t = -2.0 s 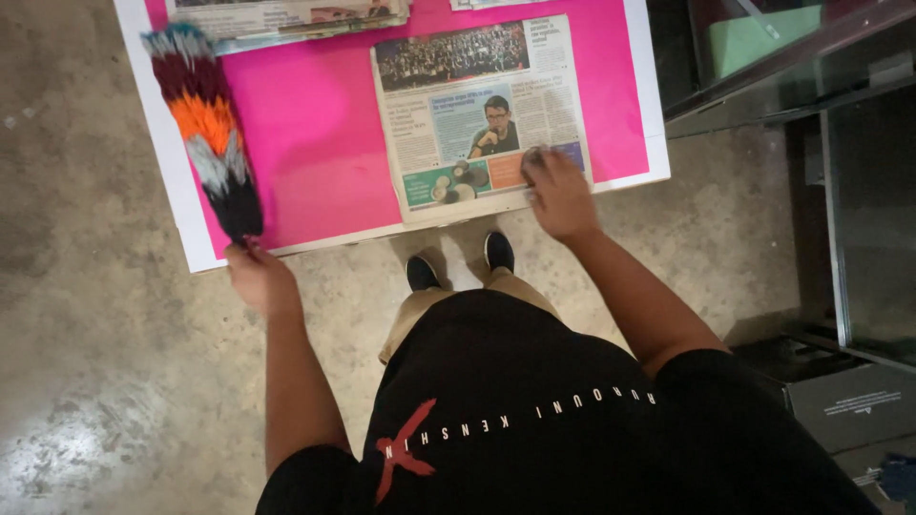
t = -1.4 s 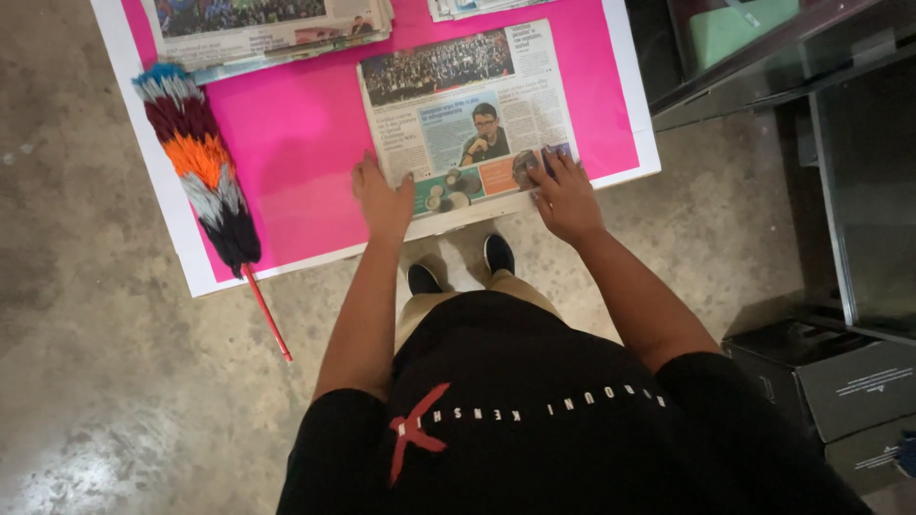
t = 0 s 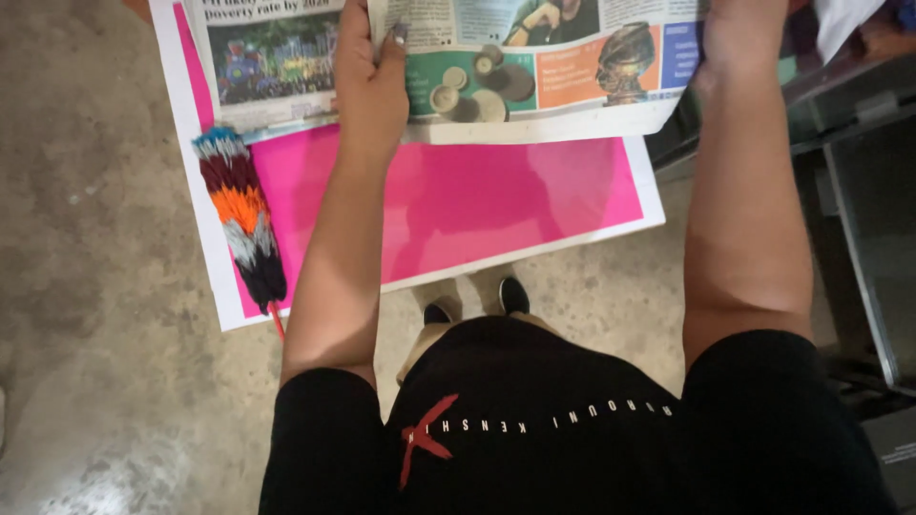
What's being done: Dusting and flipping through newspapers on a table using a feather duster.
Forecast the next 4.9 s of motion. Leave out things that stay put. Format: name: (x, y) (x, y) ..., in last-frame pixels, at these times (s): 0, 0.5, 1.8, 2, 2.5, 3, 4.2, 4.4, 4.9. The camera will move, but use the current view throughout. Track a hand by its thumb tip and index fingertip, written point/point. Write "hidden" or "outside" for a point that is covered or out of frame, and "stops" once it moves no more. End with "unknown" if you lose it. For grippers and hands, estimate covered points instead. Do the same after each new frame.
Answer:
newspaper with colorful ads: (537, 50) (515, 124) (528, 143) (534, 142) (543, 140) (542, 122) (557, 142) (558, 139) (528, 138)
left hand: (396, 46)/outside (448, 200)/(437, 183) (462, 180)/(451, 137) (448, 146)/(454, 105) (470, 157)/(459, 113) (487, 63)/(460, 45) (495, 214)/(480, 166) (492, 210)/(477, 165) (449, 89)/(437, 78)
right hand: outside (607, 144)/(612, 132) (627, 140)/(637, 136) (632, 138)/(644, 135) (648, 143)/(661, 144) (491, 169)/(491, 157) (661, 68)/(639, 73) (659, 68)/(640, 72) (523, 89)/(493, 81)

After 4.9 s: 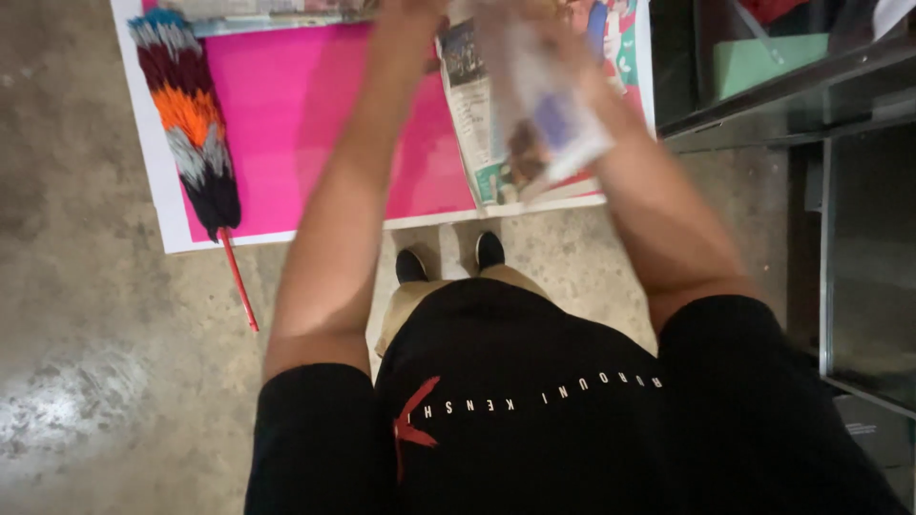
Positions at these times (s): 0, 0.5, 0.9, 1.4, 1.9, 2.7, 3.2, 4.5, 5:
multicolored feather duster: (193, 132) (193, 132) (193, 132) (193, 132) (193, 132) (214, 111) (446, 158) outside outside
newspaper with colorful ads: (530, 86) (454, 64) (447, 63) (453, 66) (447, 80) (453, 52) stops
left hand: (445, 11)/outside (262, 72)/(255, 75) (244, 104)/(236, 101) (485, 188)/(479, 143) (498, 216)/(486, 166) (277, 276)/(251, 278) (367, 304)/(366, 302) (261, 138)/(258, 138) (261, 145)/(259, 150)
right hand: (532, 23)/(498, 8) (519, 120)/(524, 81) (498, 173)/(515, 116) (504, 167)/(523, 123) (449, 68)/(445, 18) (504, 198)/(501, 158) (493, 208)/(490, 169) (492, 216)/(488, 177) (489, 209)/(489, 173)

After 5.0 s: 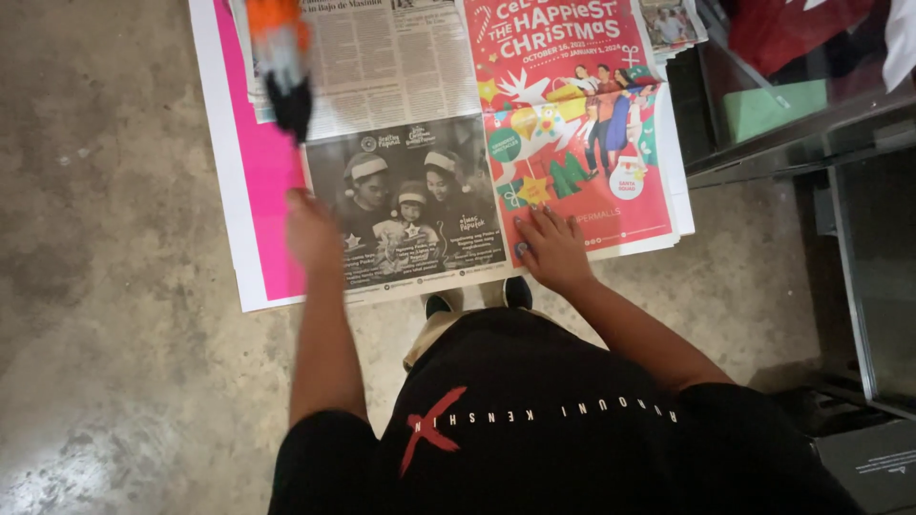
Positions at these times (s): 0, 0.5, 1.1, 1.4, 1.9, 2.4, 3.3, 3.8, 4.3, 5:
multicolored feather duster: (279, 37) (547, 104) (652, 180) (604, 213) (499, 81) (634, 25) (252, 168) (259, 181) stops
newspaper with colorful ads: (481, 117) (481, 117) (481, 117) (481, 117) (481, 117) (481, 117) (481, 117) (490, 105) (494, 107) (508, 118)
left hand: (315, 200)/(312, 204) (511, 256)/(509, 224) (517, 259)/(510, 211) (516, 263)/(511, 214) (515, 264)/(509, 215) (506, 262)/(501, 215) (284, 273)/(276, 267) (374, 254)/(355, 234) (481, 277)/(481, 235) (487, 102)/(465, 82)
right hand: (520, 249)/(519, 217) (557, 243)/(557, 232) (644, 302)/(649, 281) (636, 324)/(635, 306) (575, 197)/(576, 161) (640, 148)/(654, 119) (637, 214)/(668, 204) (669, 216)/(681, 215) (668, 203)/(679, 204) (493, 231)/(478, 206)

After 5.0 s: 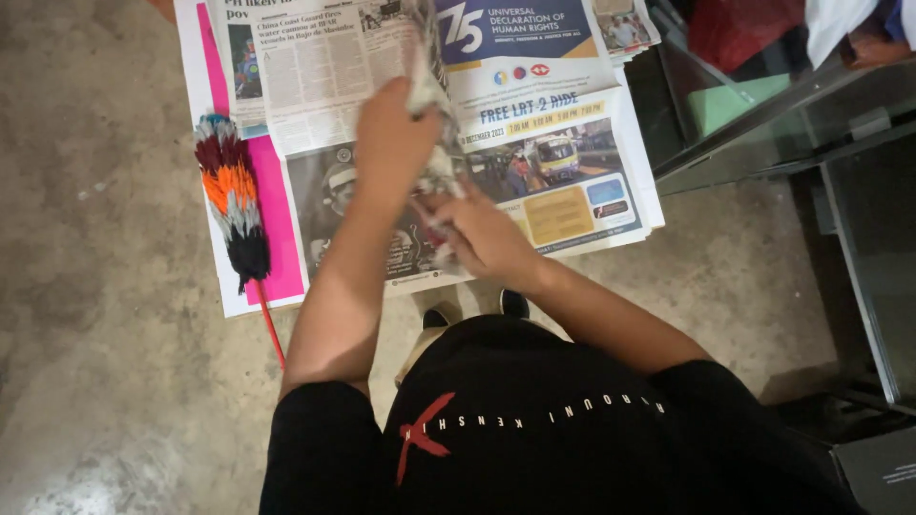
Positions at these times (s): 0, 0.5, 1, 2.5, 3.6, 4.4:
multicolored feather duster: (235, 205) (235, 205) (235, 205) (439, 225) (366, 69) (273, 120)
left hand: (438, 110)/(417, 93) (296, 202)/(288, 211) (299, 219)/(280, 213) (401, 351)/(400, 355) (350, 203)/(345, 204) (277, 243)/(274, 256)
right hand: (452, 232)/(435, 209) (483, 234)/(477, 202) (472, 239)/(472, 203) (483, 237)/(479, 203) (480, 250)/(475, 212) (476, 249)/(473, 211)

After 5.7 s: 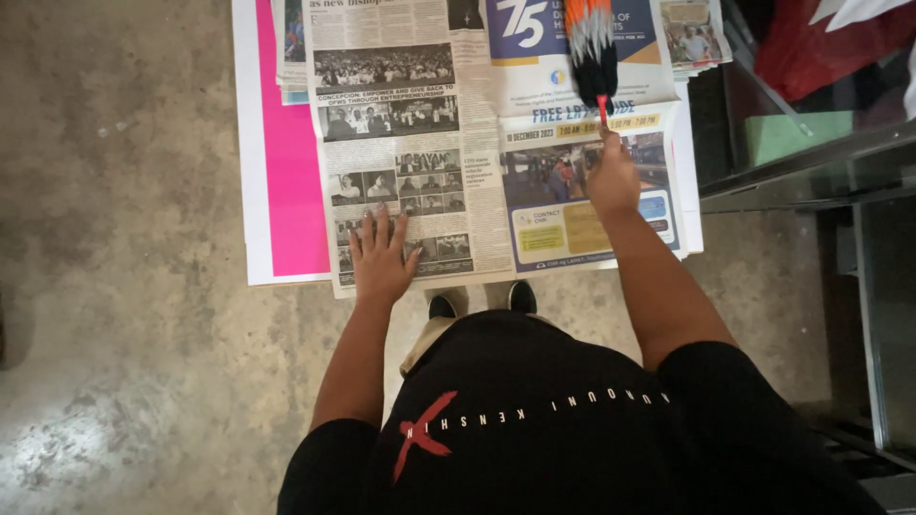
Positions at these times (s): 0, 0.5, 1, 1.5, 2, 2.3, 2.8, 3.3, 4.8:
multicolored feather duster: (590, 20) (681, 42) (640, 192) (627, 185) (455, 128) (383, 111) (289, 166) stops
newspaper with colorful ads: (497, 117) (497, 117) (497, 117) (497, 117) (497, 117) (497, 117) (497, 117) (503, 118) (514, 125)
left hand: (418, 250)/(402, 215) (416, 249)/(401, 215) (420, 247)/(406, 211) (427, 241)/(413, 207) (503, 236)/(504, 223) (394, 226)/(392, 217) (310, 257)/(288, 257) (429, 247)/(420, 208) (345, 190)/(338, 196)
right hand: (595, 164)/(601, 132) (646, 181)/(667, 157) (647, 311)/(642, 310) (644, 307)/(648, 292) (521, 263)/(522, 239) (566, 228)/(566, 215) (668, 221)/(691, 218) (683, 218)/(690, 212) (521, 221)/(523, 184)

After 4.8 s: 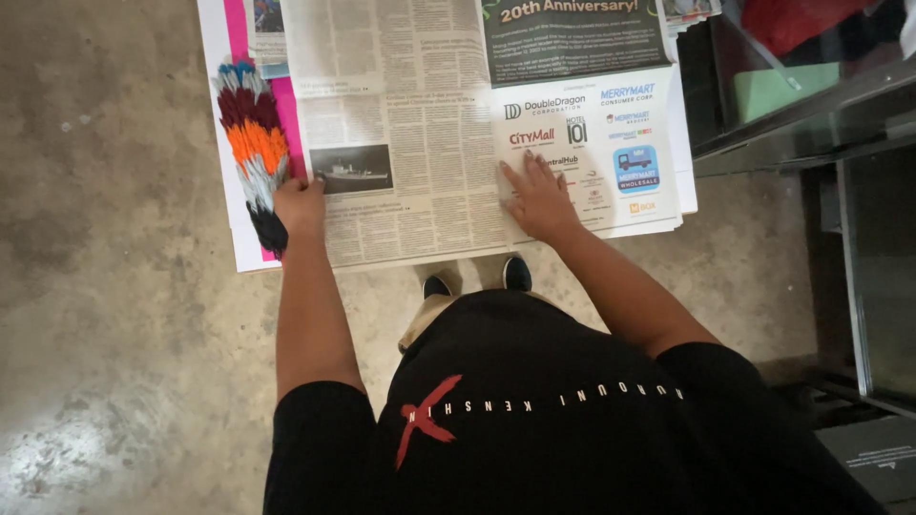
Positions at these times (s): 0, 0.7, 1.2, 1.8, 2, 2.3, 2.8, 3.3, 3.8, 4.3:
multicolored feather duster: (259, 162) (257, 168) (471, 159) (470, 185) (393, 207) (338, 143) (361, 8) outside (259, 76) (419, 24)
left hand: (319, 180)/(313, 187) (305, 257)/(265, 268) (425, 280)/(420, 271) (423, 303)/(418, 296) (385, 319)/(381, 309) (347, 278)/(344, 262) (345, 133)/(338, 125) (351, 118)/(337, 102) (274, 199)/(270, 204) (454, 190)/(449, 168)
right hand: (503, 201)/(503, 163) (499, 206)/(495, 169) (497, 209)/(497, 170) (503, 210)/(499, 170) (506, 210)/(501, 172) (509, 211)/(504, 174) (512, 222)/(507, 184) (517, 224)/(509, 187) (512, 221)/(508, 184) (465, 195)/(463, 171)

